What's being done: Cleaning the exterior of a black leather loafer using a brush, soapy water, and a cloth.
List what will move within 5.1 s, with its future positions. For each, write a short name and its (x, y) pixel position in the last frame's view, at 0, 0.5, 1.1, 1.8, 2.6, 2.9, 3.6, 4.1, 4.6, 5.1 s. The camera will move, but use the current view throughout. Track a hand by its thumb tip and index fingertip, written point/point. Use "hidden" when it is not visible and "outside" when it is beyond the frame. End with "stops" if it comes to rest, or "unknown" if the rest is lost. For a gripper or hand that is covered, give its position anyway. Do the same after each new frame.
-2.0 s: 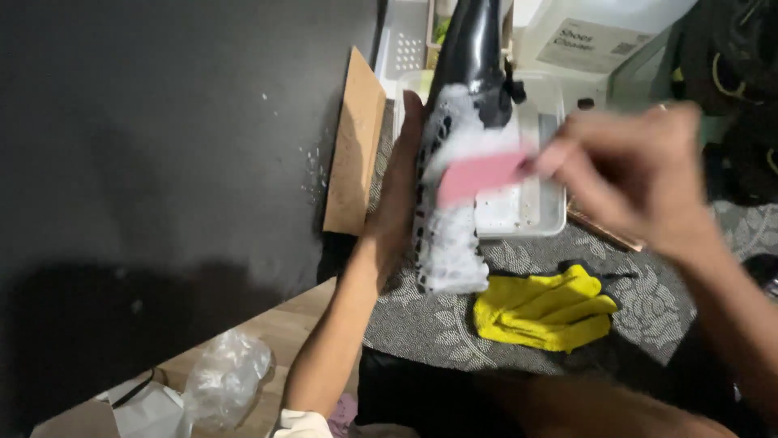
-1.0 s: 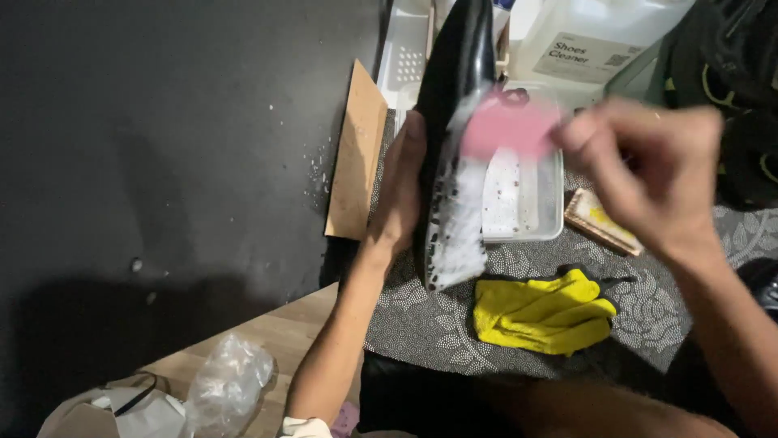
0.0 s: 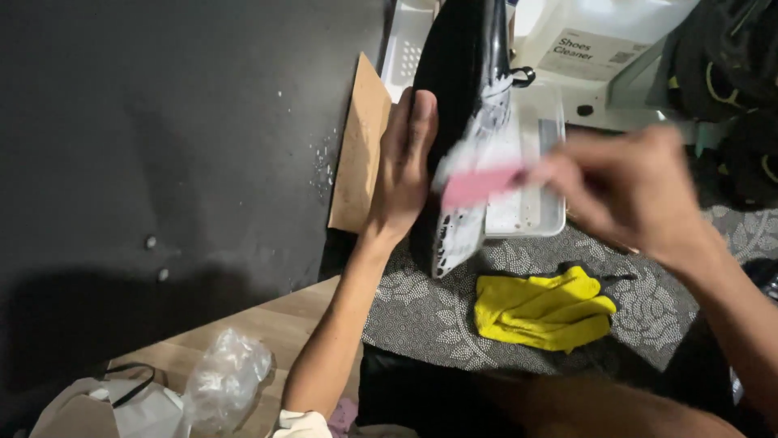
black leather loafer: (462, 128) (467, 122) (466, 123) (465, 117) (471, 110) (476, 102) (471, 102) (464, 88) (459, 90) (445, 89)
pink scrub brush: (504, 181) (496, 209) (517, 153) (490, 216) (516, 171) (495, 237) (502, 246) (545, 42) (535, 67) (579, 135)
left hand: (421, 105)/(433, 98) (412, 111)/(431, 68) (423, 83)/(452, 64) (417, 86)/(434, 64) (420, 89)/(428, 68) (423, 85)/(430, 58) (416, 85)/(421, 51) (418, 41)/(475, 66) (408, 59)/(435, 56) (396, 60)/(455, 59)
right hand: (540, 179)/(539, 186) (541, 184)/(531, 189) (545, 172)/(539, 176) (524, 209)/(525, 211) (542, 181)/(545, 182) (542, 202)/(542, 208) (538, 211)/(527, 220) (579, 58)/(573, 55) (562, 84)/(550, 89) (597, 144)/(598, 142)

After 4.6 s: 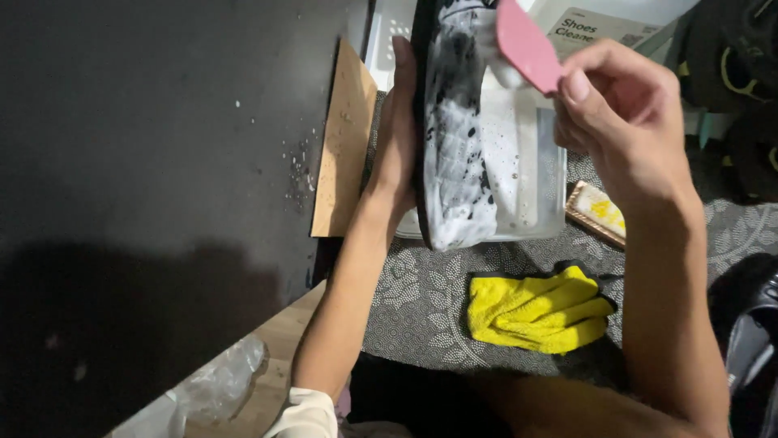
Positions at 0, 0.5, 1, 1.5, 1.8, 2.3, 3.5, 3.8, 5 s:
black leather loafer: (452, 85) (436, 85) (436, 89) (440, 86) (442, 88) (452, 88) (455, 97) (452, 95) (427, 83)
pink scrub brush: (540, 63) (582, 131) (649, 122) (590, 109) (641, 104) (511, 161) (512, 112) (526, 88) (500, 109)
left hand: (392, 53)/(425, 43) (379, 54)/(447, 48) (378, 58)/(426, 29) (383, 54)/(440, 36) (383, 56)/(422, 37) (403, 65)/(428, 36) (405, 61)/(460, 44) (401, 63)/(476, 79) (377, 56)/(473, 72)
right hand: (572, 86)/(556, 88) (601, 141)/(602, 139) (671, 133)/(681, 131) (600, 104)/(615, 111) (649, 93)/(675, 109) (549, 141)/(547, 136) (542, 146)/(534, 156) (561, 92)/(544, 109) (528, 154)/(514, 161)

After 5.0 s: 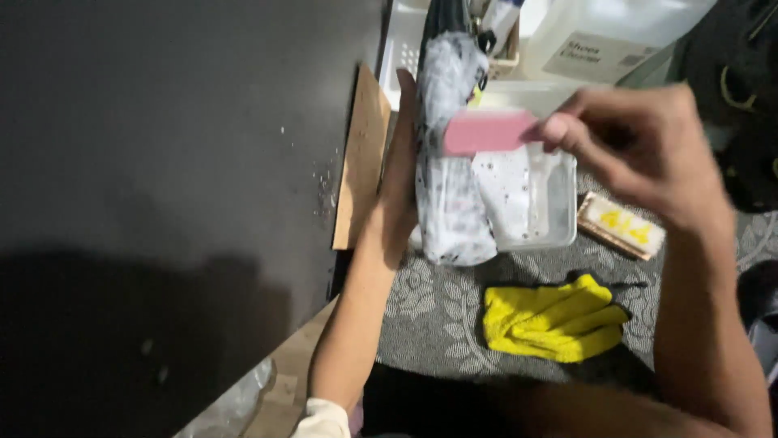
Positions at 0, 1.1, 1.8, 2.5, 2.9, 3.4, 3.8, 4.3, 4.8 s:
black leather loafer: (446, 107) (454, 117) (457, 129) (474, 135) (484, 146) (490, 153) (493, 142) (489, 139) (484, 132)
pink scrub brush: (515, 130) (481, 229) (530, 87) (546, 118) (605, 47) (559, 138) (605, 106) (609, 118) (579, 151)
left hand: (402, 84)/(488, 96) (411, 86)/(489, 96) (421, 87)/(479, 134) (431, 98)/(499, 152) (445, 107)/(507, 126) (461, 108)/(501, 92) (460, 105)/(497, 87) (456, 101)/(504, 84) (449, 95)/(476, 69)
right hand: (544, 171)/(530, 178) (529, 167)/(520, 185) (569, 102)/(555, 139) (592, 120)/(583, 168) (633, 72)/(644, 138) (630, 109)/(607, 116) (642, 96)/(632, 122) (681, 108)/(662, 107) (688, 83)/(652, 130)

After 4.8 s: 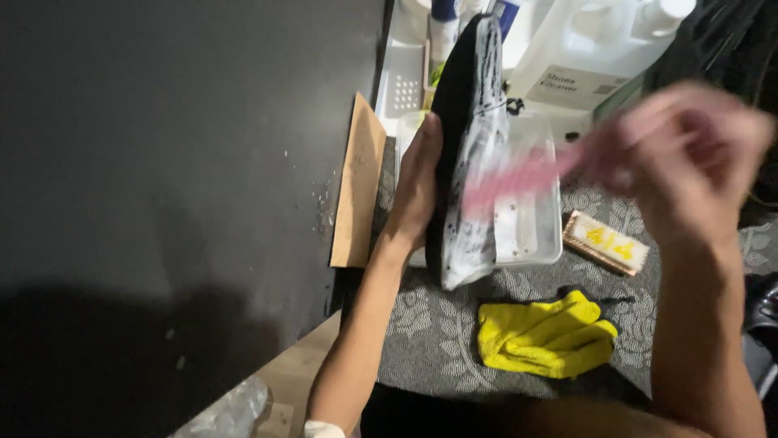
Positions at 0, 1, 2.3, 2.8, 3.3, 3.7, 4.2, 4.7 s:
black leather loafer: (469, 151) (467, 138) (430, 137) stops
pink scrub brush: (553, 168) (562, 144) (568, 202) (548, 202) (568, 160) (526, 162) (501, 152) (484, 165)
left hand: (435, 118)/(462, 95) (422, 123)/(427, 97) (377, 116)/(426, 96) (376, 118)/(429, 100) (374, 117)/(411, 89) (378, 116)/(417, 89) (381, 115)/(424, 95) (380, 115)/(439, 126)
right hand: (643, 108)/(616, 149) (617, 109)/(611, 132) (618, 160)/(608, 179) (571, 195)/(564, 195) (602, 151)/(603, 157) (555, 147)/(561, 147) (522, 144)/(528, 143) (483, 166)/(506, 178)

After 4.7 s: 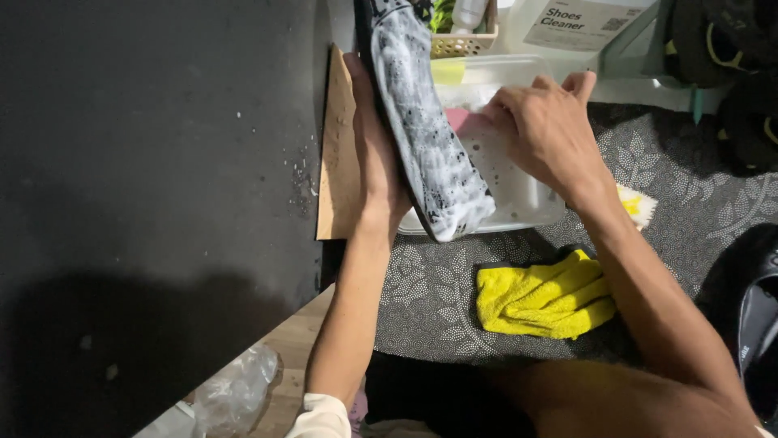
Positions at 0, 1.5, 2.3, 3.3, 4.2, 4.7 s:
black leather loafer: (408, 88) (443, 96) (420, 87) (395, 80) (422, 82) (419, 80)
pink scrub brush: (477, 120) (510, 65) (482, 122) (517, 171) (485, 188) (486, 197)
left hand: (352, 66)/(421, 76) (385, 63)/(448, 62) (363, 64)/(423, 46) (325, 71)/(328, 41) (366, 75)/(365, 45) (364, 81)/(363, 45)
right hand: (476, 122)/(501, 134) (533, 95)/(529, 102) (506, 130)/(501, 138) (539, 159)/(527, 156) (519, 158)/(505, 165) (529, 161)/(511, 158)

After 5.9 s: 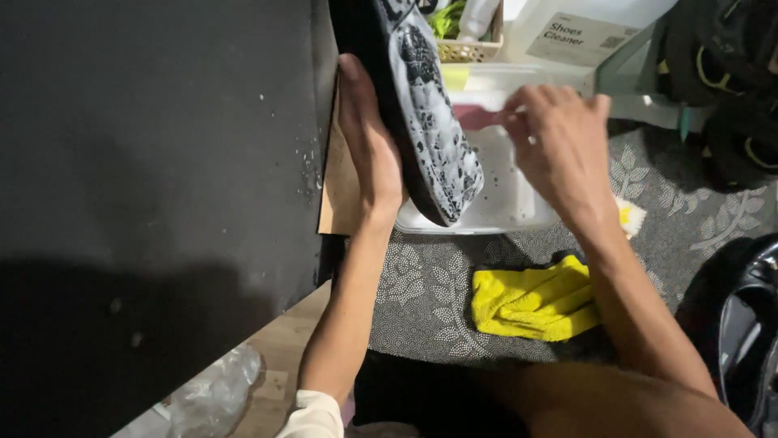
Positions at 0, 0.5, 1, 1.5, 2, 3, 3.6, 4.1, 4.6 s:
black leather loafer: (407, 83) (408, 90) (432, 93) (466, 108) (455, 99) (432, 78) (415, 78) (433, 87) (424, 81)
pink scrub brush: (491, 118) (480, 144) (537, 117) (506, 147) (517, 120) (496, 154) (527, 170) (509, 128) (503, 155)
left hand: (343, 70)/(347, 40) (345, 65)/(365, 32) (372, 61)/(406, 35) (418, 72)/(460, 38) (409, 59)/(468, 64) (378, 54)/(422, 32) (358, 63)/(351, 44) (380, 62)/(388, 35) (364, 63)/(390, 28)
right hand: (503, 118)/(511, 120) (499, 154)/(501, 150) (576, 131)/(553, 139) (550, 146)/(541, 154) (542, 147)/(532, 156) (529, 157)/(518, 163) (559, 158)/(547, 149) (546, 134)/(529, 145) (533, 150)/(522, 155)

